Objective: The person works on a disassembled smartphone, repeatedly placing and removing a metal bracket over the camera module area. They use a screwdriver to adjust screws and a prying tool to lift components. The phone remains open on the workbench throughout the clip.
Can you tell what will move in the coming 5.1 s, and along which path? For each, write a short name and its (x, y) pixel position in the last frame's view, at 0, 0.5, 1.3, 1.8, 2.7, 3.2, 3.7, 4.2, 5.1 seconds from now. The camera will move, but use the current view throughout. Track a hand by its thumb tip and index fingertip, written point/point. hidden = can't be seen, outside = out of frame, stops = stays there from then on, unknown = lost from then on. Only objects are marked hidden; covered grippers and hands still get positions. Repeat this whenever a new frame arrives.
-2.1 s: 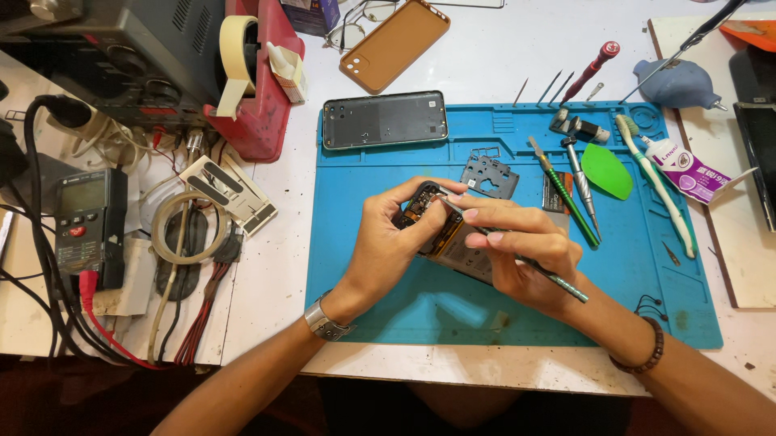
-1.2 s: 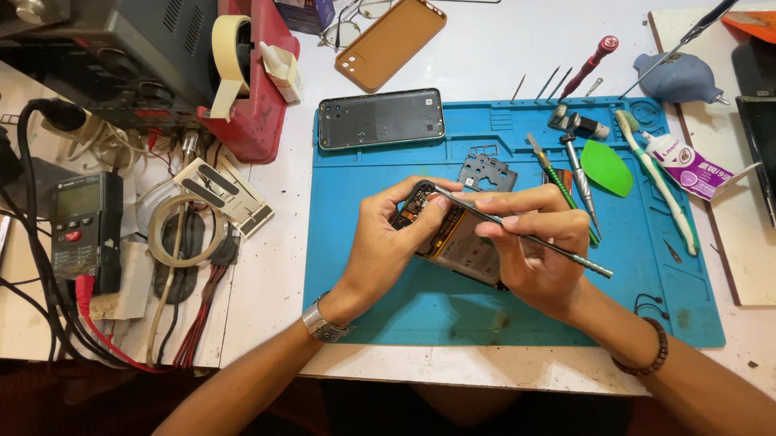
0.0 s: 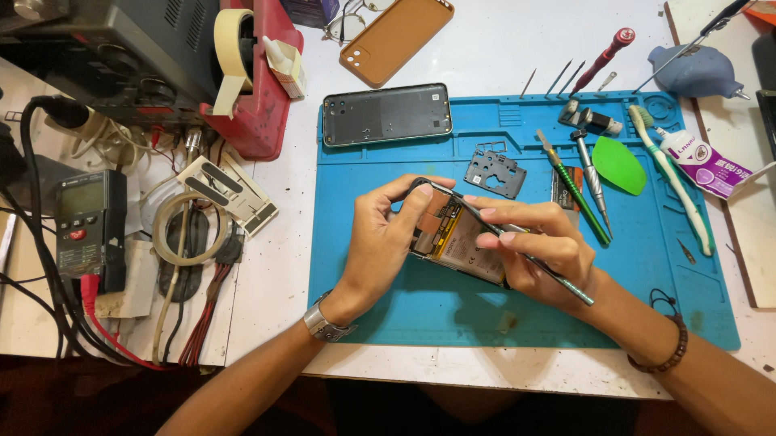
opened smartphone with exposed battery: (461, 236) (463, 238) (482, 221) (477, 223) (490, 228) (489, 227) (489, 228) (493, 234) (494, 234)
ridged metal prying tool: (524, 251) (508, 262) (598, 143) (577, 181) (570, 123) (557, 125) (563, 125) stops
left hand: (429, 187)/(454, 184) (429, 188)/(453, 184) (437, 184)/(466, 178) (438, 184)/(467, 178) (451, 193)/(478, 185) (450, 193)/(476, 186) (450, 191)/(479, 183) (453, 191)/(482, 186) (456, 196)/(484, 189)
right hand: (480, 236)/(504, 237) (470, 244)/(483, 251) (537, 167)/(552, 148) (515, 192)/(528, 178) (519, 164)/(521, 151) (511, 166)/(515, 152) (513, 164)/(521, 146) (510, 163)/(522, 153) (512, 165)/(522, 154)

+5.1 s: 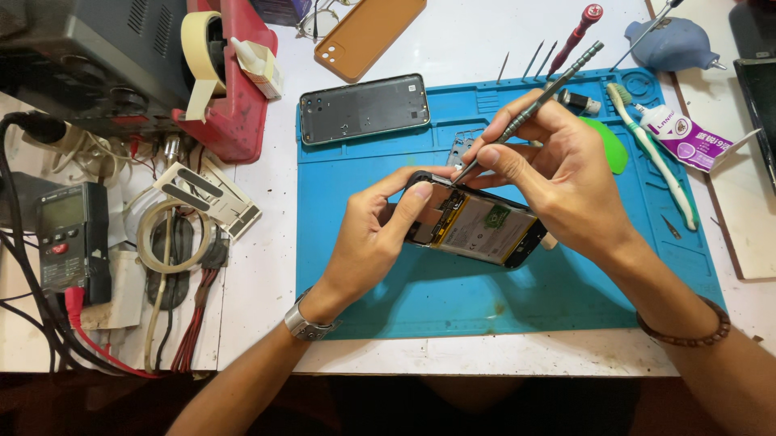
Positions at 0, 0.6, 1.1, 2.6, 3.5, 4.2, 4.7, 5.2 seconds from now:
opened smartphone with exposed battery: (469, 222) (468, 223) (469, 222) (465, 232) (469, 232) (459, 231) stops
ridged metal prying tool: (527, 113) (529, 113) (530, 113) (501, 138) (515, 129) (501, 154) (490, 168) (493, 160)
left hand: (428, 186)/(457, 177) (424, 186)/(457, 173) (426, 187)/(456, 175) (433, 189)/(451, 170) (434, 188)/(454, 170) (430, 183)/(450, 181) (433, 190)/(448, 189) (437, 192)/(447, 193)
right hand: (482, 151)/(492, 140) (482, 152)/(495, 138) (483, 152)/(495, 139) (455, 188)/(499, 175) (466, 177)/(518, 164) (469, 196)/(503, 182) (472, 198)/(489, 188) (466, 207)/(489, 193)

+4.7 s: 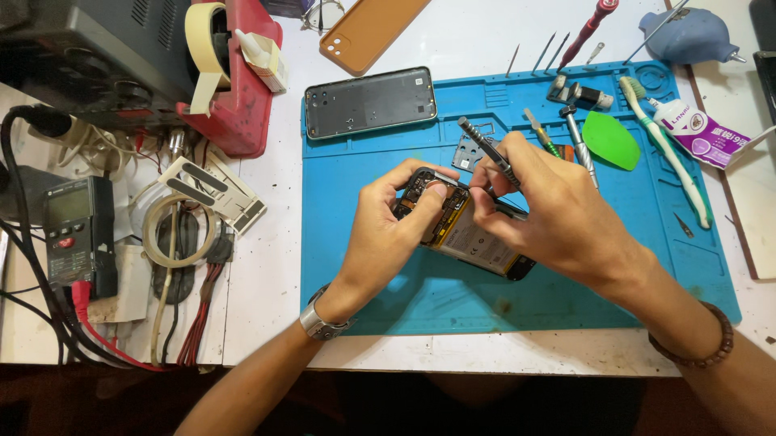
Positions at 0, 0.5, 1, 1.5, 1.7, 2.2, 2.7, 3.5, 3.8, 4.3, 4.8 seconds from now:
opened smartphone with exposed battery: (467, 229) (467, 229) (479, 232) (471, 231) (464, 231) (462, 233) (465, 235) (477, 232) (480, 230) (482, 239) (488, 242)
ridged metal prying tool: (500, 162) (503, 155) (518, 125) (528, 128) (505, 144) (487, 160) (504, 136) (493, 122) (510, 124) (513, 137) (514, 133)
left hand: (442, 185)/(457, 184) (446, 187)/(456, 188) (451, 187)/(461, 190) (442, 183)/(456, 180) (439, 182)/(453, 179) (441, 184)/(452, 184) (443, 194)/(448, 194) (450, 186)/(467, 154) (445, 180)/(463, 173) (446, 196)/(442, 201) (456, 204)/(439, 210)
right hand: (481, 194)/(498, 183) (475, 202)/(499, 188) (465, 182)/(518, 164) (473, 190)/(521, 170) (469, 192)/(509, 177) (470, 192)/(496, 189) (461, 194)/(506, 177) (468, 183)/(505, 166) (464, 170)/(516, 161) (469, 193)/(518, 175) (469, 192)/(519, 166)

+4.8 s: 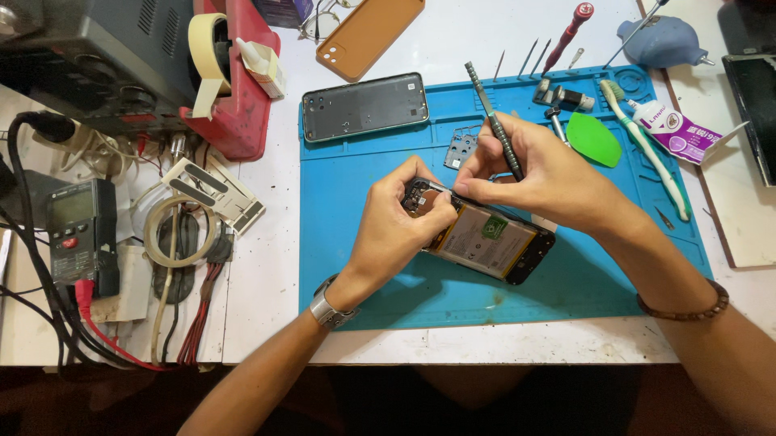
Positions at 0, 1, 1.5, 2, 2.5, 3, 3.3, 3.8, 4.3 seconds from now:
opened smartphone with exposed battery: (478, 233) (479, 234) (462, 227) (450, 223) (439, 217) (432, 204) (442, 206) (428, 182) (406, 183)
ridged metal prying tool: (500, 130) (497, 136) (508, 144) (512, 150) (517, 155) (524, 135) (540, 125) (508, 136) (483, 156)
left hand: (447, 198)/(432, 204) (449, 200)/(435, 203) (433, 188)/(415, 195) (419, 184)/(402, 191) (407, 179)/(391, 187) (396, 178)/(381, 181) (404, 182)/(395, 185) (380, 151)/(391, 136) (427, 177)/(411, 153)
right hand: (459, 186)/(505, 160) (473, 194)/(508, 170) (499, 206)/(524, 177) (497, 208)/(530, 180) (504, 210)/(534, 180) (505, 192)/(540, 170) (496, 180)/(549, 165) (457, 180)/(507, 172) (428, 198)/(479, 189)

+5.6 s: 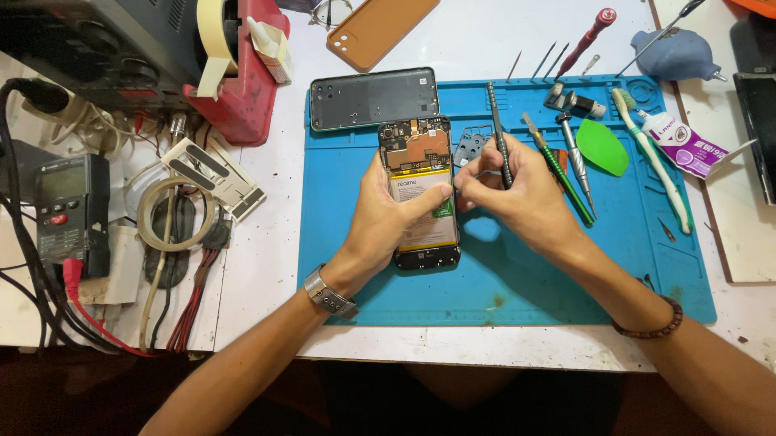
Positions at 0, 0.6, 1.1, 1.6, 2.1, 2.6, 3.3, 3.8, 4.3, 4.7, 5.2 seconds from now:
opened smartphone with exposed battery: (420, 194) (410, 190) (403, 178) (404, 177) (421, 155) (406, 158) (402, 159) (406, 154) (405, 151) (400, 147) (400, 144)
ridged metal prying tool: (501, 140) (484, 158) (486, 161) (486, 158) (512, 139) (493, 149) (489, 155) (493, 152) stops
left hand: (452, 190)/(426, 151) (438, 179)/(413, 150) (422, 166)/(397, 141) (427, 167)/(398, 137) (429, 160)/(419, 139) (442, 173)/(411, 147) (437, 171)/(405, 146) (441, 176)/(410, 142) (442, 178)/(406, 137) (440, 178)/(401, 131) (440, 180)/(397, 128)
right hand: (453, 182)/(490, 169) (449, 211)/(476, 183) (451, 216)/(482, 188) (446, 202)/(483, 189) (464, 178)/(504, 170) (449, 188)/(488, 179) (447, 198)/(482, 183) (450, 191)/(484, 185) (450, 187)/(488, 177) (453, 185)/(490, 174) (452, 192)/(488, 175)

